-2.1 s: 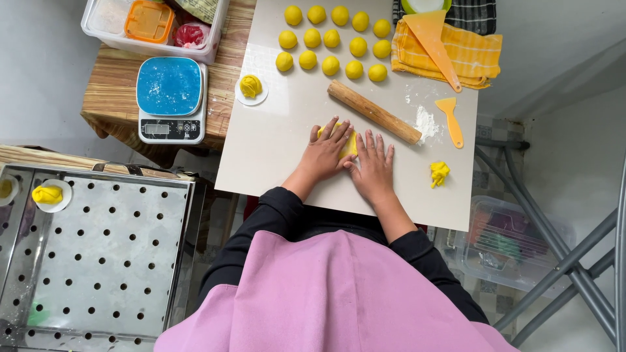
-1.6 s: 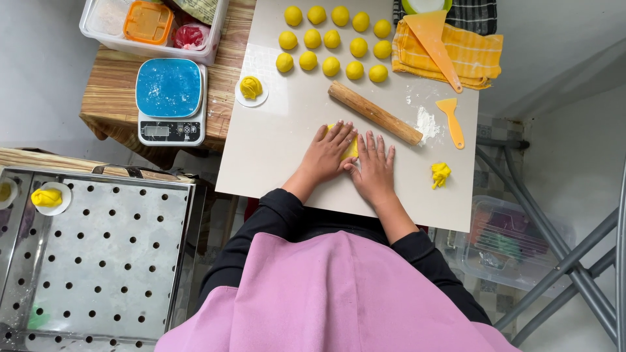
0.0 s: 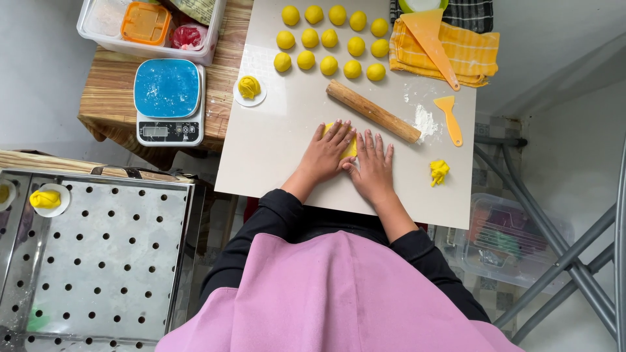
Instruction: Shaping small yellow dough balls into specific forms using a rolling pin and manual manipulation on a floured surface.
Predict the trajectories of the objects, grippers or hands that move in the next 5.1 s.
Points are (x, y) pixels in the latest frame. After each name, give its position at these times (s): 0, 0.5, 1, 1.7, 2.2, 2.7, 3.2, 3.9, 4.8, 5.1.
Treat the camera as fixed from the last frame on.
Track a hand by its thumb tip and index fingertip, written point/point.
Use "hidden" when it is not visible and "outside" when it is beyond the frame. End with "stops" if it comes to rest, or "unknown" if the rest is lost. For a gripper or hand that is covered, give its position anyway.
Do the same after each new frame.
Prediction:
left hand: (356, 159)/(356, 131) (355, 159)/(355, 133) (353, 159)/(354, 134) (344, 136)/(344, 120) (340, 131)/(343, 127) (342, 132)/(344, 127) (343, 133)/(343, 127) (345, 134)/(342, 122) (349, 145)/(345, 124) (349, 145)/(345, 125)

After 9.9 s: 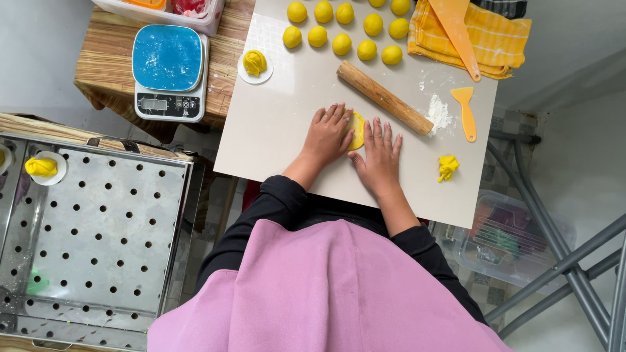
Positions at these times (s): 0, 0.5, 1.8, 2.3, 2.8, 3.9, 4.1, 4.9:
left hand: (353, 131)/(352, 111) (354, 131)/(352, 111) (320, 155)/(319, 124) (315, 152)/(316, 123) (315, 150)/(313, 122) (319, 147)/(316, 122) stops
right hand: (345, 154)/(366, 123) (345, 153)/(366, 123) (317, 159)/(328, 118) (330, 183)/(342, 142) (315, 152)/(326, 117) (328, 178)/(335, 142) (326, 182)/(334, 142) (319, 174)/(325, 137)

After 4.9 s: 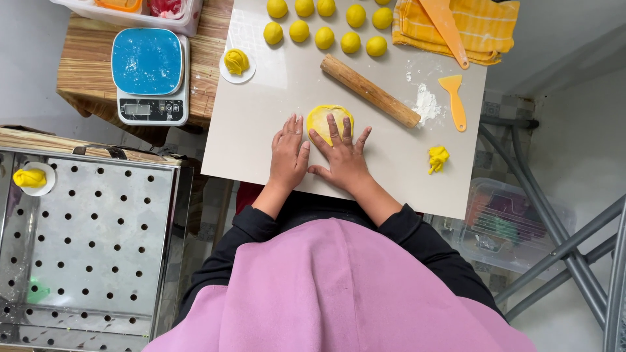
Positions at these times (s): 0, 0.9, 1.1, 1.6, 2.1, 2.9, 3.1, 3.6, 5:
left hand: (308, 144)/(303, 118) (305, 143)/(301, 117) (306, 143)/(302, 118) (306, 143)/(301, 117) (304, 143)/(300, 117) (303, 142)/(299, 117) (303, 142)/(299, 117) (307, 143)/(298, 118) (325, 137)/(319, 115)
right hand: (306, 170)/(310, 132) (316, 169)/(334, 128) (316, 170)/(332, 131) (308, 181)/(317, 131) (304, 161)/(306, 125) (310, 120)/(315, 108) (312, 115)/(315, 104) (315, 119)/(319, 113) (413, 105)/(422, 95)

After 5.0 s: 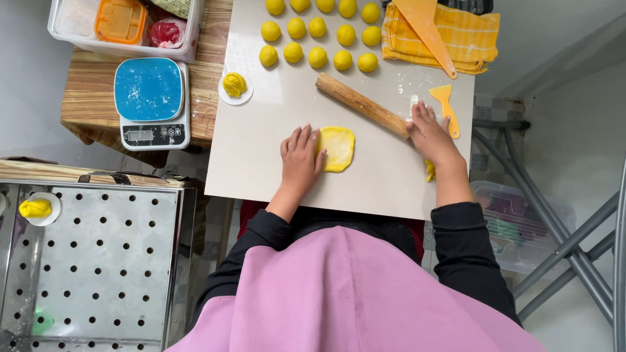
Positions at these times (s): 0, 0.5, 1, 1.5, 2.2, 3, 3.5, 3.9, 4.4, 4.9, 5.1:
left hand: (324, 151)/(317, 131) (304, 142)/(303, 125) stops
right hand: (407, 118)/(415, 107) (366, 158)/(372, 115) (303, 192)/(307, 143) (324, 207)/(325, 158) (315, 208)/(311, 161) (406, 126)/(422, 102) (416, 126)/(419, 85) (304, 179)/(310, 132) (328, 163)/(324, 151) (317, 142)/(320, 134) (315, 144)/(318, 133)

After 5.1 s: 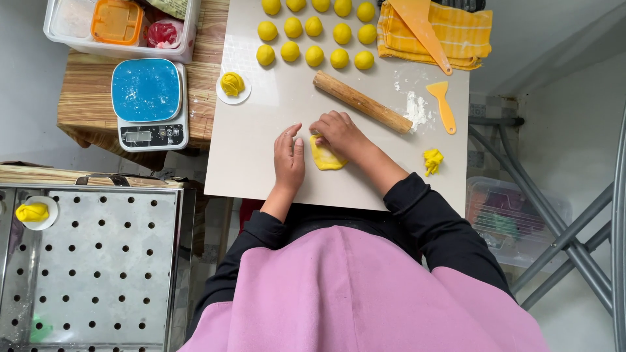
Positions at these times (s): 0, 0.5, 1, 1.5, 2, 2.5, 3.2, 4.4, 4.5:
wooden rolling pin: (363, 103) (363, 103) (363, 102) (338, 129) (342, 163) (336, 140) (334, 140) (337, 152) (336, 147)
left hand: (298, 141)/(300, 126) (331, 163)/(318, 145) (322, 135)/(308, 115) (307, 124)/(299, 105) (328, 152)/(317, 131) (326, 110)/(303, 86) (313, 109)/(301, 89) (332, 148)/(310, 117) (331, 136)/(308, 105)
right hand: (313, 143)/(316, 131) (321, 141)/(325, 136) (367, 110)/(367, 102) (359, 143)/(366, 125) (352, 174)/(359, 144) (347, 121)/(354, 95) (347, 126)/(357, 98) (348, 149)/(355, 124) (347, 137)/(352, 112)

